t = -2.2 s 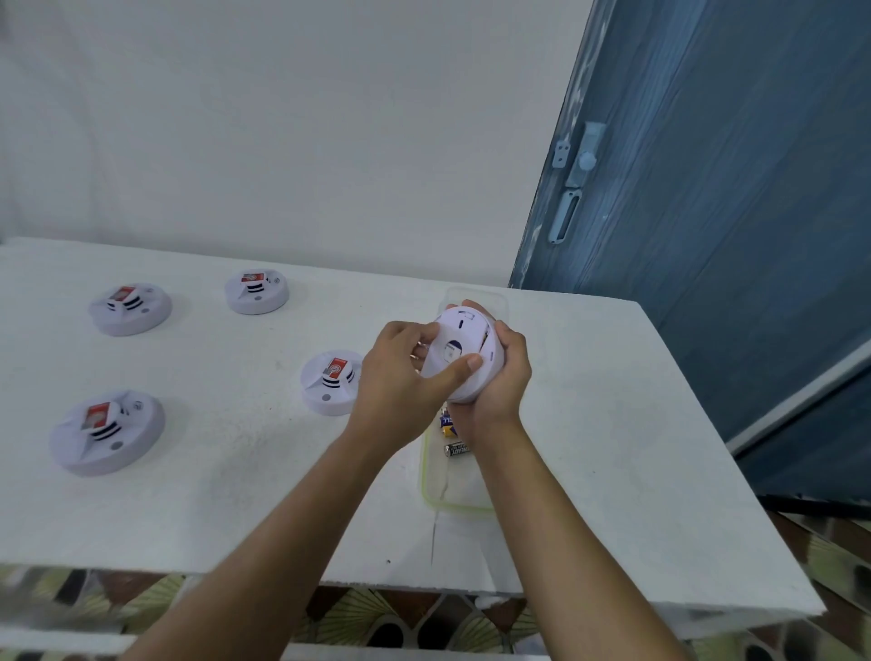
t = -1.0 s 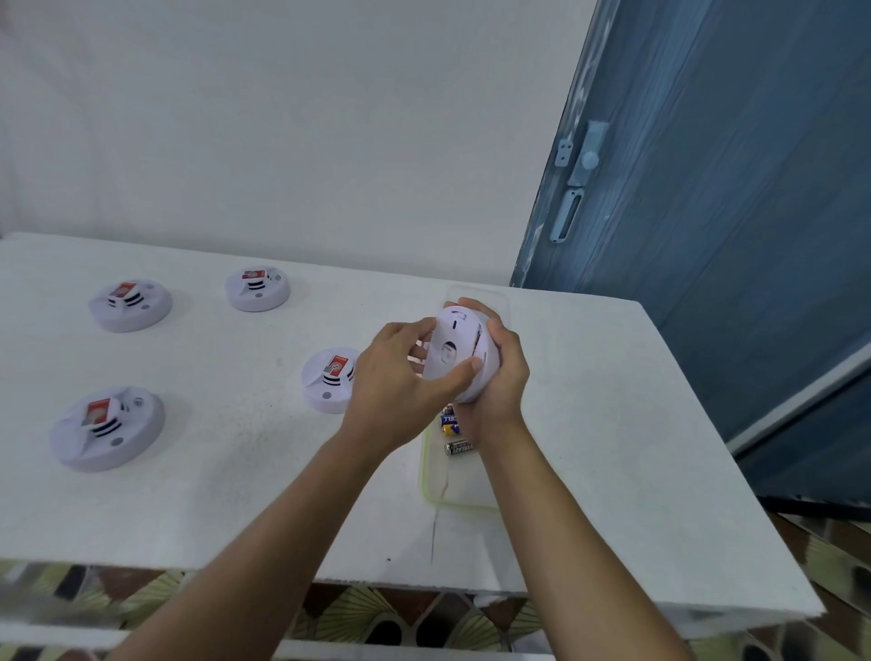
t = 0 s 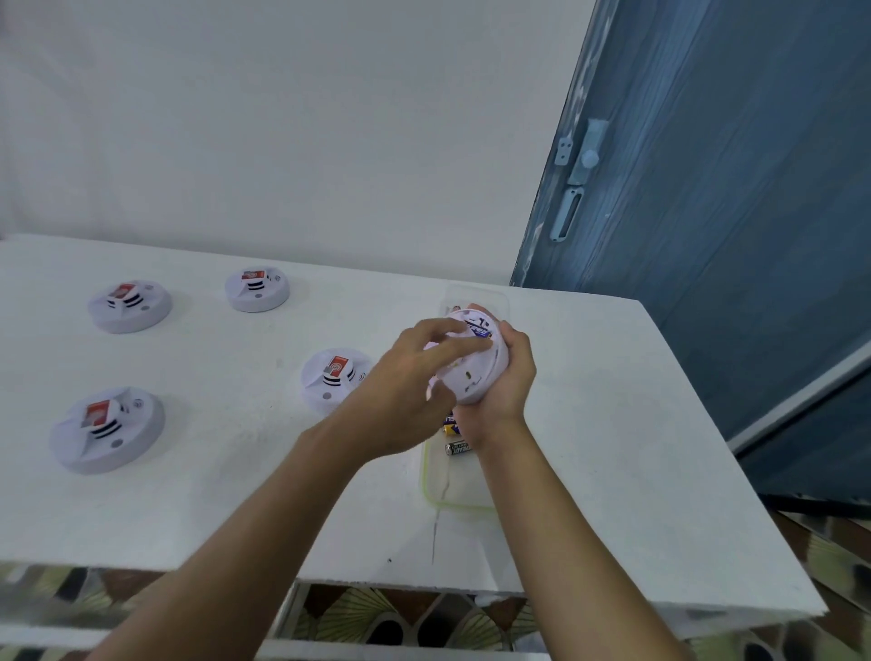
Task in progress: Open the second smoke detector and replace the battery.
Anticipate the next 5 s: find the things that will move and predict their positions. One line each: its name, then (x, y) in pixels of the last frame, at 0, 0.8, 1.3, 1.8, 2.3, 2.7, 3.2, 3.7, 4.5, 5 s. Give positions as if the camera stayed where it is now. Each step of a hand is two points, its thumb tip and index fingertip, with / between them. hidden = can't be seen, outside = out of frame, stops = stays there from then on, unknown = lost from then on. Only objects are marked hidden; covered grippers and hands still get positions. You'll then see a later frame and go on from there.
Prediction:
white plastic mounting plate: (460, 363) (452, 376) (462, 346) (459, 346) (460, 347) (455, 348) (442, 348) (447, 349) (462, 341) (446, 355)
left hand: (443, 383)/(487, 342) (466, 370)/(430, 343) (479, 366)/(459, 310) (479, 361)/(456, 310) (481, 359)/(460, 320) (473, 356)/(456, 329) (466, 332)/(429, 306) (471, 348)/(436, 303) (454, 341)/(453, 315) (462, 353)/(472, 333)
right hand: (490, 322)/(463, 308) (487, 329)/(467, 311) (494, 322)/(462, 301) (501, 319)/(469, 301) (500, 320)/(470, 303) (493, 319)/(463, 305) (479, 320)/(449, 301) (485, 323)/(450, 306) (497, 314)/(462, 310) (473, 315)/(453, 309)

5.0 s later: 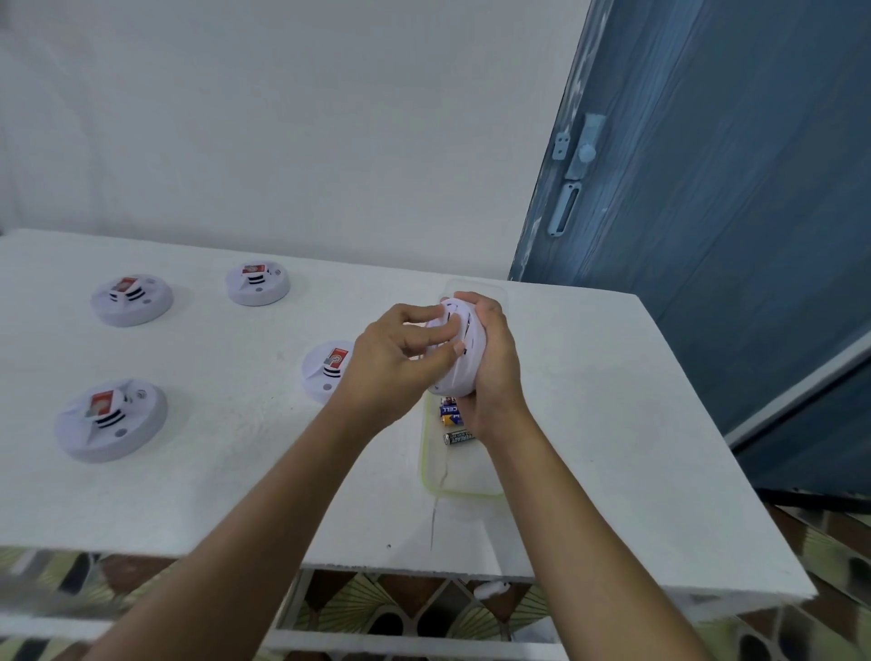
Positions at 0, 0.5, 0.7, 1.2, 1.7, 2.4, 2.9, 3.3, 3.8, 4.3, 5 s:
white round smoke detector: (459, 346) (452, 343) (462, 344) (460, 364) (454, 358) (435, 336) (450, 334) (456, 347) (475, 338) (464, 345) (473, 340)
white plastic mounting plate: (444, 343) (439, 342) (455, 335) (446, 362) (440, 356) hidden hidden (443, 341) (418, 345) (423, 345) (431, 315)
left hand: (459, 342)/(469, 322) (443, 319)/(437, 316) (428, 317)/(440, 313) (464, 350)/(438, 333) (458, 345)/(435, 330) (405, 328)/(422, 329) (450, 356)/(448, 324) (450, 345)/(436, 317) (416, 330)/(424, 335) (423, 327)/(430, 338) (446, 307)/(422, 290)
right hand: (470, 305)/(451, 300) (467, 298)/(449, 295) (489, 308)/(461, 307) (469, 327)/(450, 318) (466, 320)/(447, 314) (460, 321)/(444, 325) (478, 294)/(439, 311) (470, 314)/(447, 285) (496, 316)/(475, 295) (490, 324)/(497, 300) (498, 319)/(479, 292)

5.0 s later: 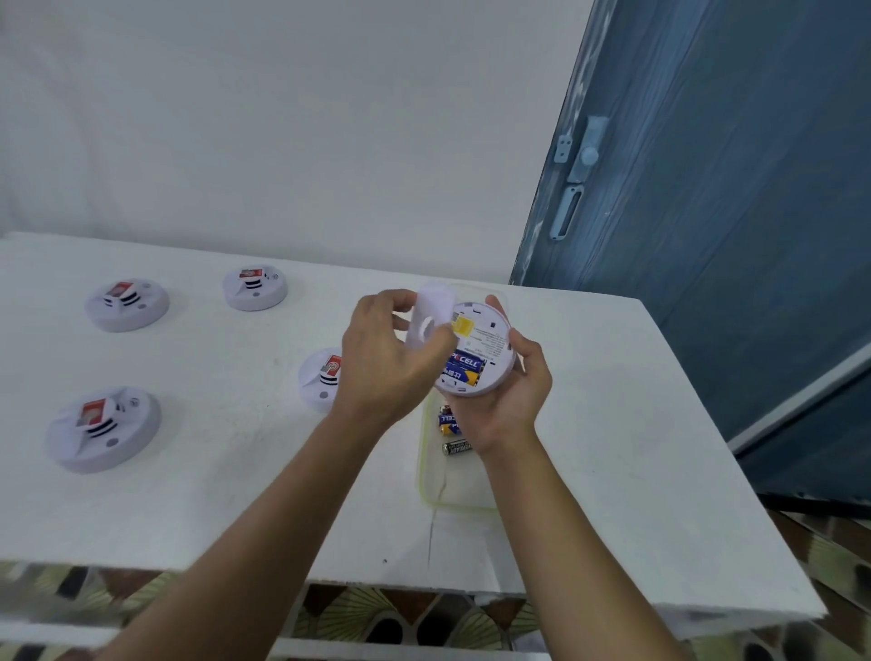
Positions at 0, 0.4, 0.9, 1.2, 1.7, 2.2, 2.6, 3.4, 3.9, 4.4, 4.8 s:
white plastic mounting plate: (429, 324) (459, 343) (459, 344) (455, 340) (458, 342) (460, 341) (460, 341) (457, 335) (453, 337) (449, 338) (448, 342)
left hand: (444, 316)/(420, 298) (479, 342)/(449, 310) (481, 344)/(446, 311) (479, 342)/(445, 309) (486, 342)/(447, 316) (487, 341)/(447, 304) (484, 335)/(439, 309) (484, 336)/(442, 295) (480, 343)/(453, 284) (471, 338)/(454, 301) (471, 337)/(448, 306)
right hand: (498, 328)/(478, 299) (501, 308)/(480, 299) (496, 311)/(478, 299) (495, 311)/(477, 300) (494, 311)/(475, 299) (491, 306)/(472, 298) (491, 305)/(473, 297) (491, 304)/(476, 292) (487, 303)/(467, 293) (485, 306)/(470, 297) (479, 305)/(465, 299)

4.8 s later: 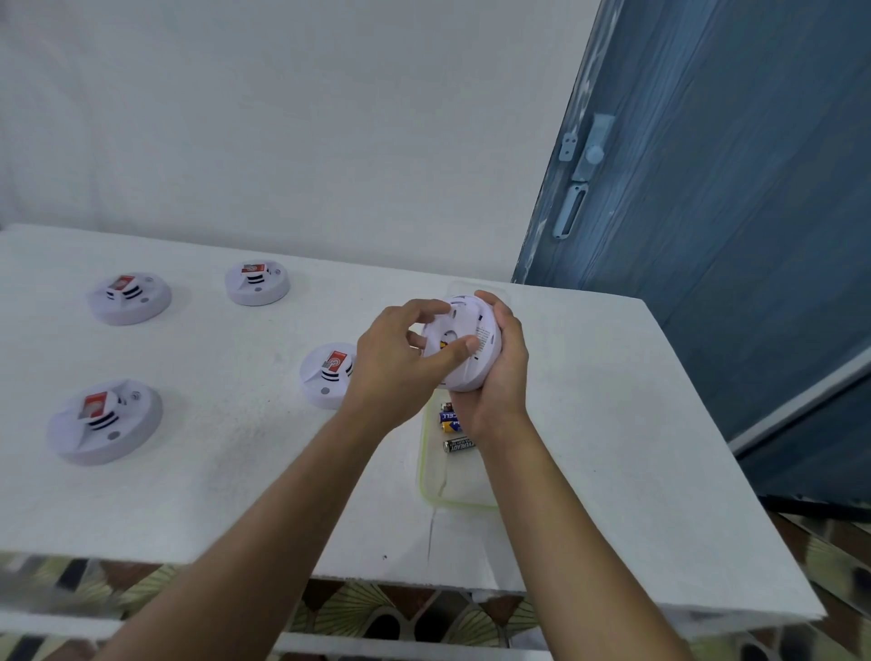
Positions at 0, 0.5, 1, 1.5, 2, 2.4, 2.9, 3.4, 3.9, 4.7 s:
white round smoke detector: (464, 343) (464, 348) (467, 350) (478, 346) (491, 346) (488, 347) (496, 346) (484, 344) (482, 344) (476, 343)
white plastic mounting plate: (450, 339) (450, 342) (417, 315) (463, 361) (470, 368) (470, 371) (448, 349) (474, 340) stops
left hand: (474, 335)/(451, 303) (469, 335)/(437, 307) (411, 305)/(430, 286) (437, 361)/(479, 353) (474, 337)/(480, 355) (473, 349)/(478, 350) (469, 362)/(442, 330) (489, 362)/(477, 313) (481, 364)/(474, 315) (479, 358)/(474, 314)
right hand: (482, 303)/(468, 297) (480, 307)/(463, 302) (487, 309)/(467, 305) (501, 310)/(483, 301) (490, 324)/(484, 301) (487, 324)/(480, 304) (522, 313)/(508, 300) (510, 313)/(492, 300) (505, 314)/(490, 302) (500, 309)/(484, 301)

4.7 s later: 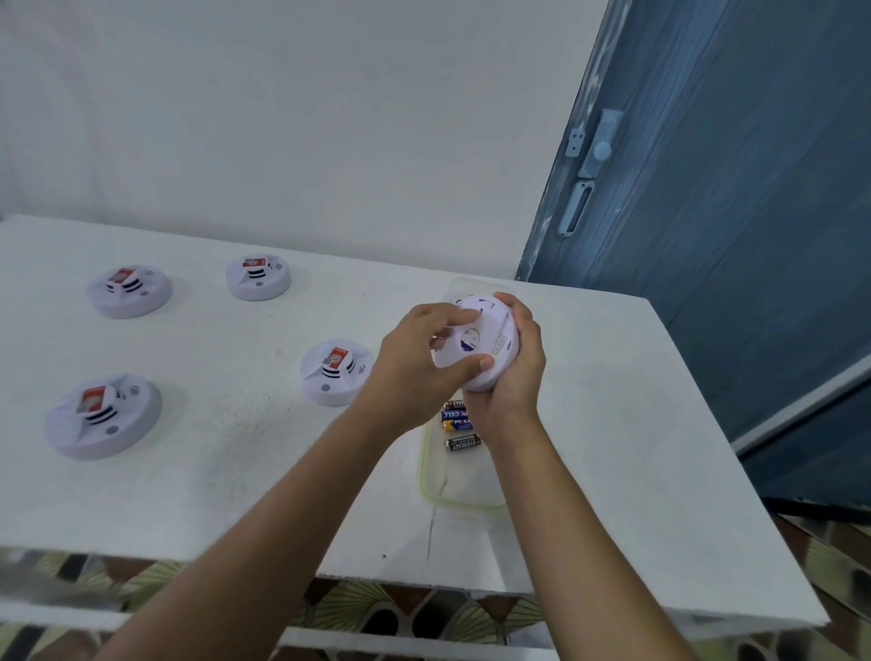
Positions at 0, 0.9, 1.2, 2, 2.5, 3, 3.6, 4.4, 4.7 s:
white round smoke detector: (479, 342) (476, 349) (475, 352) (477, 347) (462, 349) (433, 346) (413, 355) (388, 318) (383, 310)
left hand: (482, 357)/(478, 313) (483, 344)/(458, 314) (478, 342)/(454, 314) (455, 320)/(462, 309) (487, 377)/(470, 311) (414, 319)/(427, 328) (387, 318)/(402, 340) (393, 350)/(371, 292) (384, 341)/(366, 284)
right hand: (504, 308)/(487, 299) (497, 314)/(480, 304) (494, 314)/(473, 303) (511, 311)/(485, 303) (490, 309)/(463, 310) (459, 330)/(447, 334) (439, 339)/(433, 339) (416, 319)/(411, 313) (409, 311)/(407, 306)

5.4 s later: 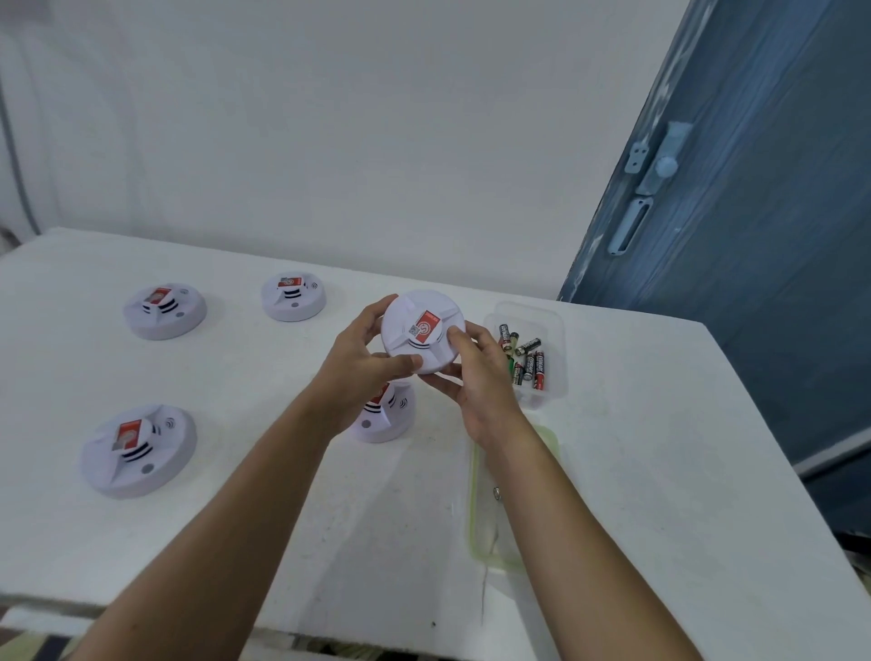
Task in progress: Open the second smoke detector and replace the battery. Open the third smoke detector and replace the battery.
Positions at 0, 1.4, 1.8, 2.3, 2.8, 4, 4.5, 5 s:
white round smoke detector: (423, 331) (402, 344) stops
white round smoke detector: (293, 296) (293, 296) (293, 296) (293, 296) (291, 283) (438, 374) (496, 392) (539, 419)
white plastic mounting plate: hidden hidden hidden hidden hidden (424, 378) (429, 409) (421, 474)
left hand: (421, 360)/(404, 301) (376, 334)/(368, 330) (351, 326)/(357, 322) (273, 288)/(255, 296) (288, 299)/(257, 286) (441, 406)/(429, 346) (441, 427)/(422, 392) (450, 478)/(424, 429)
right hand: (449, 329)/(444, 326) (429, 356)/(430, 355) (395, 327)/(390, 309) (311, 319)/(318, 306) (298, 297)/(300, 297) (456, 332)/(432, 334) (519, 355)/(497, 346) (581, 392)/(544, 370)

